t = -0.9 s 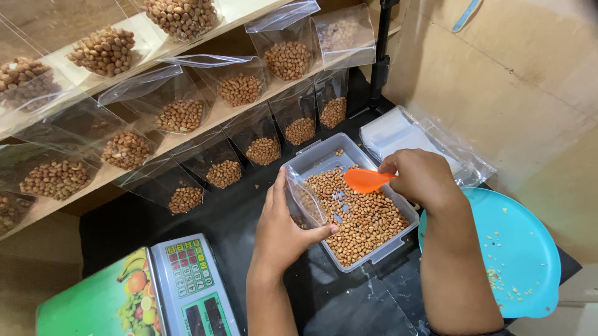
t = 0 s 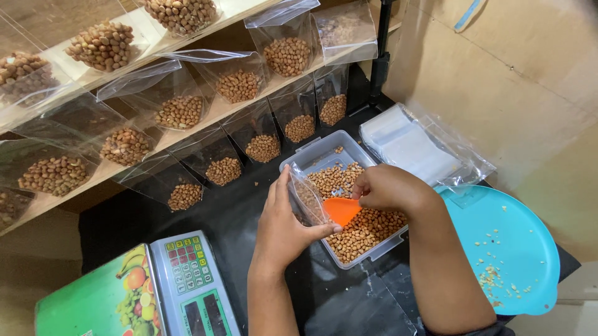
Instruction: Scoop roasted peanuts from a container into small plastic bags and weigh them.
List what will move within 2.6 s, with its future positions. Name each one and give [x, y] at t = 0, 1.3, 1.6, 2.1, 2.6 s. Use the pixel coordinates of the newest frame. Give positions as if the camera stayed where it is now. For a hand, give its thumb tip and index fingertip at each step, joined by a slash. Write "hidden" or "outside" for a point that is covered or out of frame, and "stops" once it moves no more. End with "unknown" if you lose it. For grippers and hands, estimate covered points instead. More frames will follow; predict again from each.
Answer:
orange plastic scoop: [342, 210] [338, 194] [335, 200] [344, 182] [354, 169]
left hand: [339, 231]/[283, 164] [340, 229]/[279, 165] [338, 224]/[283, 166] [331, 217]/[283, 166] [328, 218]/[280, 167]
right hand: [364, 203]/[359, 197] [363, 192]/[355, 186] [358, 197]/[351, 192] [372, 182]/[366, 174] [385, 176]/[381, 170]

